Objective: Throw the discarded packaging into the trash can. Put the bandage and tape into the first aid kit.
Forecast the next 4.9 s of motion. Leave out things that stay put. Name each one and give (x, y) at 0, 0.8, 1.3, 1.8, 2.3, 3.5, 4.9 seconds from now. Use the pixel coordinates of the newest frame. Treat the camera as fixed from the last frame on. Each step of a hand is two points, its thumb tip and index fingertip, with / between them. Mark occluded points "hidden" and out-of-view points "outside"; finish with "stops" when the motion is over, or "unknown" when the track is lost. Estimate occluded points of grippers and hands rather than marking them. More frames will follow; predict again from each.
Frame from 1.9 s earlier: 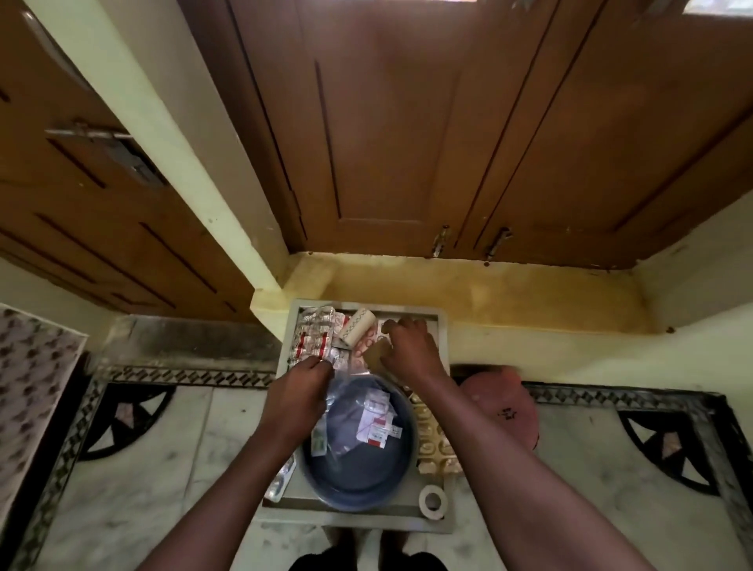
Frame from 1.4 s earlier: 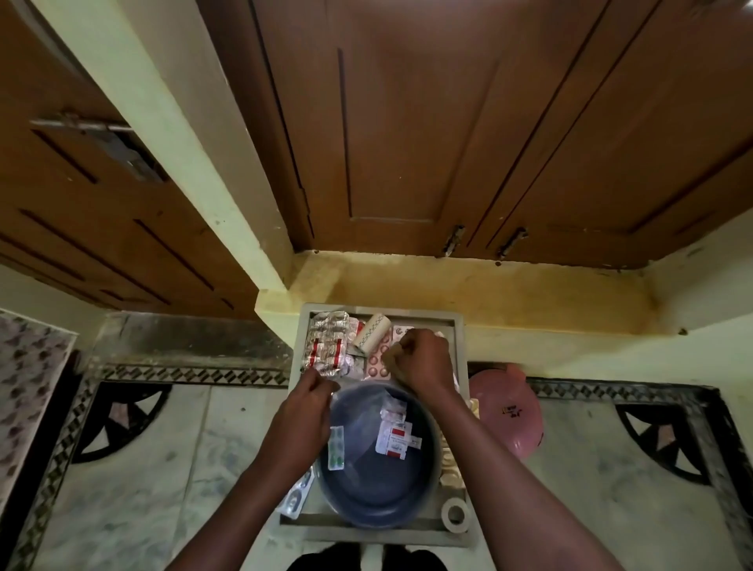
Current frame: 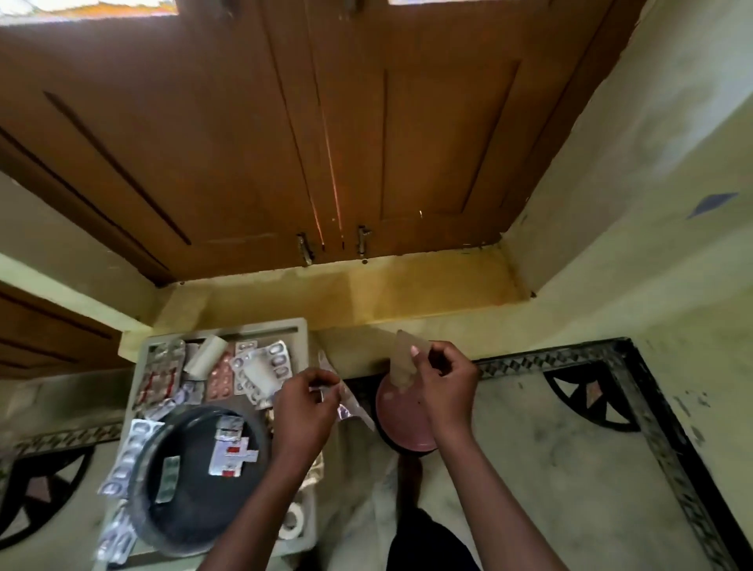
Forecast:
clear plastic wrapper: (344, 397) (404, 409) (405, 412) hidden hidden hidden hidden
brown cardboard piece: (406, 358) (431, 431) (425, 417) hidden hidden hidden hidden
left hand: (336, 387)/(339, 384) (389, 431)/(391, 419) (401, 428)/(397, 415) (415, 414)/(417, 408) (429, 391)/(430, 383) (217, 411)/(217, 399) (215, 366)/(202, 345)
right hand: (416, 349)/(420, 357) (441, 426)/(439, 422) (438, 423)/(439, 421) (436, 422)/(434, 416) (459, 391)/(457, 388) (280, 372)/(276, 368) (260, 389)/(275, 364)

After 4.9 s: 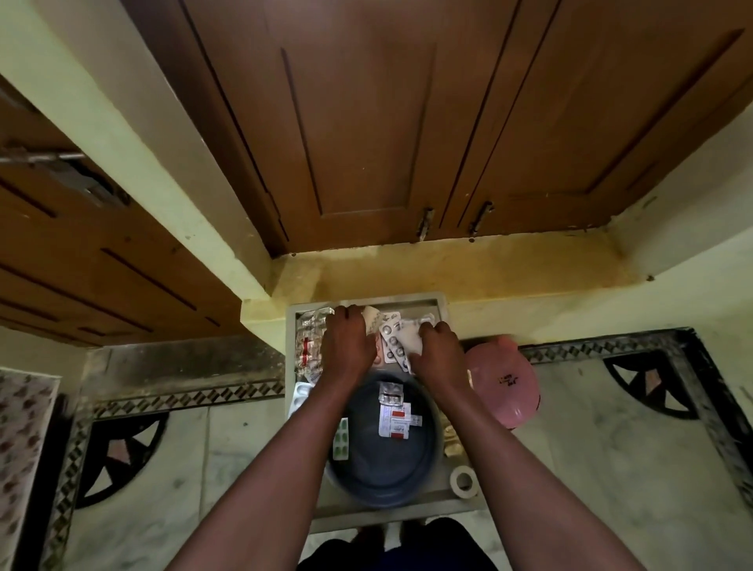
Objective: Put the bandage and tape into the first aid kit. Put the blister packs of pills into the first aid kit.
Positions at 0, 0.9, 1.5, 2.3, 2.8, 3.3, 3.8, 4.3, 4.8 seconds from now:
beige bandage roll: (369, 318) (357, 408) stops
white gauze roll: (409, 337) (394, 403) (381, 401) stops
white tape roll: (464, 480) (464, 480) (464, 480) (467, 483) (465, 489) (384, 451) (351, 465) (346, 470) (346, 470)
large silver-blue blister pack: (301, 398) (301, 398) (301, 398) (301, 398) (301, 398) (301, 398) (301, 398) (308, 408) (298, 416)
left hand: (375, 334)/(357, 313) (363, 417)/(350, 409) (355, 425)/(354, 407) (401, 484)/(392, 454) (390, 484)/(382, 459) (339, 462)/(333, 422) (329, 463)/(328, 424) (295, 428)/(288, 411) (297, 427)/(284, 429)
right hand: (415, 357)/(423, 334) (393, 417)/(394, 408) (388, 413)/(386, 399) (465, 500)/(473, 473) (456, 514)/(468, 486) (383, 470)/(390, 435) (353, 470)/(358, 449) (396, 394)/(400, 389) (408, 350)/(441, 337)

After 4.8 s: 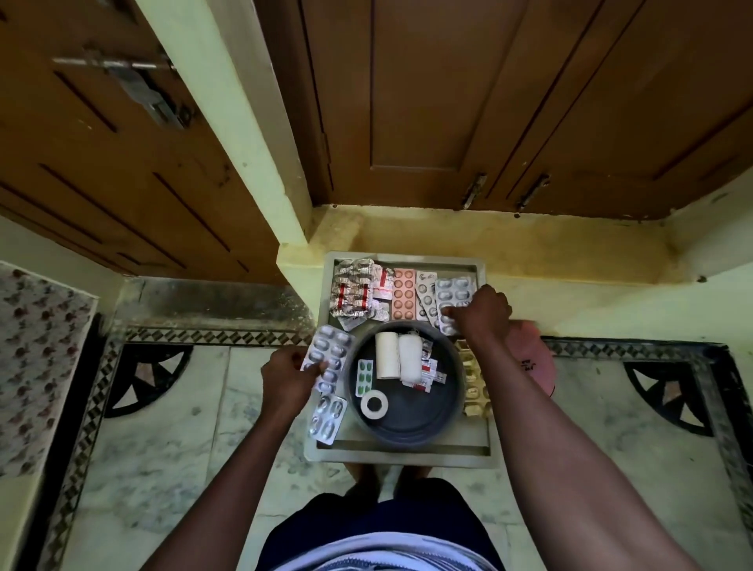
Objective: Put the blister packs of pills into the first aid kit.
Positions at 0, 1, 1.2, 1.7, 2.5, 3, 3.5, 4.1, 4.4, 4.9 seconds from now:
large silver-blue blister pack: (327, 357) (414, 398) (417, 405) (407, 419) hidden hidden hidden hidden hidden hidden
silver blister pack of oval pills: (454, 300) (447, 379) (449, 373) (403, 397) (409, 404) (409, 404) (409, 404) hidden hidden hidden
small silver blister pack: (327, 419) (327, 419) (327, 419) (328, 418) (329, 417) (309, 394) (357, 365) (361, 362) (377, 369) (407, 404)
gold blister pack: (473, 383) (473, 383) (473, 383) (473, 383) (481, 373) (483, 353) (473, 360) (408, 405) (400, 403) (414, 399)
left hand: (326, 365)/(314, 365) (394, 394)/(411, 375) (396, 400)/(410, 388) (369, 412)/(373, 392) (333, 417)/(317, 404) (324, 400)/(314, 402) (353, 377)/(347, 357) (358, 372)/(348, 349) (375, 379)/(371, 353) (390, 398)/(394, 385)
right hand: (441, 312)/(475, 304) (469, 387)/(462, 356) (473, 377)/(465, 344) (426, 391)/(406, 369) (481, 386)/(511, 375) (498, 373)/(507, 361) (484, 362)/(485, 353) (419, 390)/(429, 374) (413, 404)/(426, 383) (437, 412)/(432, 385)

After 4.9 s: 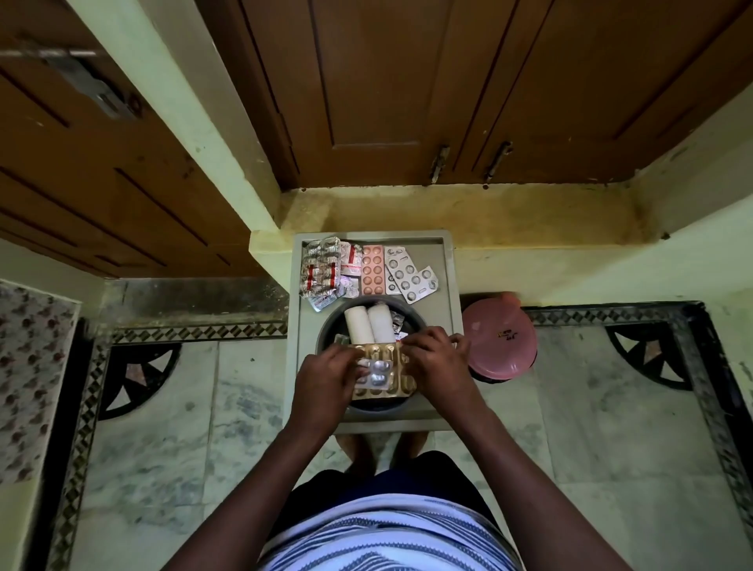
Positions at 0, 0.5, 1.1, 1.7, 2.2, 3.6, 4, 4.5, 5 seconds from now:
small silver blister pack: (375, 372) (383, 391) (383, 391) (383, 391) hidden hidden hidden hidden hidden
gold blister pack: (384, 369) (387, 363) (390, 359) (373, 357) (373, 357) (373, 357) (373, 357) hidden hidden
silver blister pack of round pills: (412, 277) (413, 277) (420, 278) (372, 347) (384, 384) stops
narrow silver blister pack of white pills: (394, 264) (394, 264) (394, 264) (394, 264) (394, 264) (400, 254) (386, 313) (377, 326) (381, 326)
large foil pill strip with red stripes: (321, 266) (321, 266) (321, 266) (321, 266) (321, 266) (322, 265) (337, 325) (351, 344) (357, 349)
left hand: (360, 369)/(363, 356) (364, 375)/(362, 355) (367, 369)/(360, 346) (338, 362)/(343, 343) (339, 365)/(342, 346) (304, 265)/(294, 259) (331, 340)/(327, 327) (354, 370)/(341, 340) (356, 378)/(347, 341)
right hand: (409, 380)/(402, 355) (425, 296)/(439, 279) (436, 294)/(442, 298) (403, 353)/(398, 349) (392, 353)/(387, 343) (412, 264)/(417, 259) (388, 327)/(402, 319) (381, 338)/(379, 311) (384, 349)/(386, 318)

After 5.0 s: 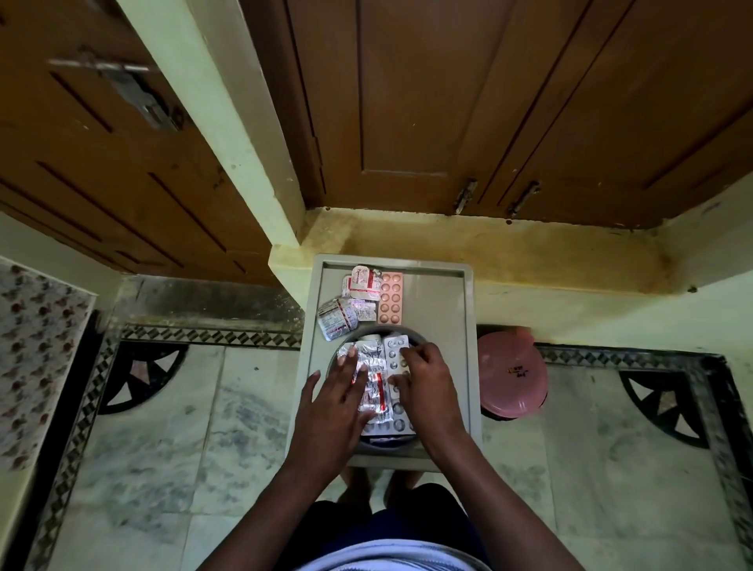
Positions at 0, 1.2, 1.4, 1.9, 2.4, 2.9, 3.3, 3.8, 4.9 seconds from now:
large foil pill strip with red stripes: (369, 379) (370, 377) (368, 377) (376, 375) (383, 371) (382, 388) (380, 394) (377, 400) (377, 400)
pink blister pack: (391, 298) (391, 298) (391, 298) (391, 298) (391, 298) (391, 298) (391, 298) (391, 298) (422, 292)
silver printed foil pill pack: (337, 318) (337, 318) (337, 318) (337, 318) (337, 318) (337, 318) (337, 318) (337, 318) (315, 313)
left hand: (366, 409)/(360, 369) (354, 377)/(345, 346) (350, 370)/(347, 345) (378, 399)/(376, 379) (375, 364)/(361, 320) (372, 383)/(362, 348) (366, 393)/(366, 362) (355, 364)/(356, 341) (323, 323)/(312, 301)
right hand: (396, 382)/(402, 350) (406, 381)/(413, 354) (405, 381)/(412, 354) (405, 383)/(411, 354) (406, 381)/(412, 352) (408, 382)/(415, 354) (418, 391)/(412, 359) (413, 339)/(418, 333) (431, 306)/(435, 307)

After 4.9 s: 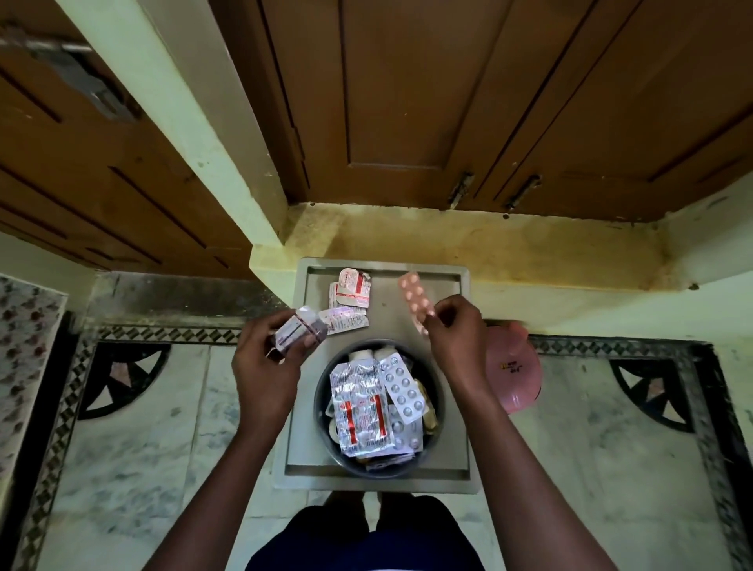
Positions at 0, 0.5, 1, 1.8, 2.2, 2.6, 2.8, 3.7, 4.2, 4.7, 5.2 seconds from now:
pink blister pack: (416, 301) (401, 378) (401, 374) (411, 394) stops
silver printed foil pill pack: (299, 331) (359, 383) (379, 383) (365, 389) stops
small silver-purple pill strip: (345, 319) (345, 319) (345, 319) (344, 320) (342, 317) (337, 322) (326, 339) hidden hidden hidden hidden
small red and white pill pack: (353, 286) (353, 286) (353, 286) (353, 286) (353, 285) (364, 307) (377, 302) (377, 374) (342, 388) (344, 393) hidden
white foil pill pack with red stripe: (335, 295) (335, 295) (335, 295) (335, 295) (335, 295) (335, 295) (335, 295) (335, 295) (335, 295) (335, 295) (352, 305)
left hand: (309, 341)/(295, 318) (356, 397)/(355, 374) (375, 427)/(363, 377) (330, 333)/(324, 319) (334, 328)/(324, 314) (323, 325)/(323, 326) (318, 346)/(319, 339) (333, 412)/(332, 406) (347, 427)/(341, 394) (347, 428)/(335, 405) (339, 414)/(336, 389)
right hand: (427, 318)/(431, 319) (418, 395)/(410, 365) (407, 414)/(401, 373) (379, 313)/(394, 303) (351, 298)/(358, 273) (370, 306)/(377, 287) (385, 302)/(386, 290) (375, 379)/(381, 369) (356, 393)/(344, 373) (371, 396)/(364, 386) (355, 315)/(373, 284)

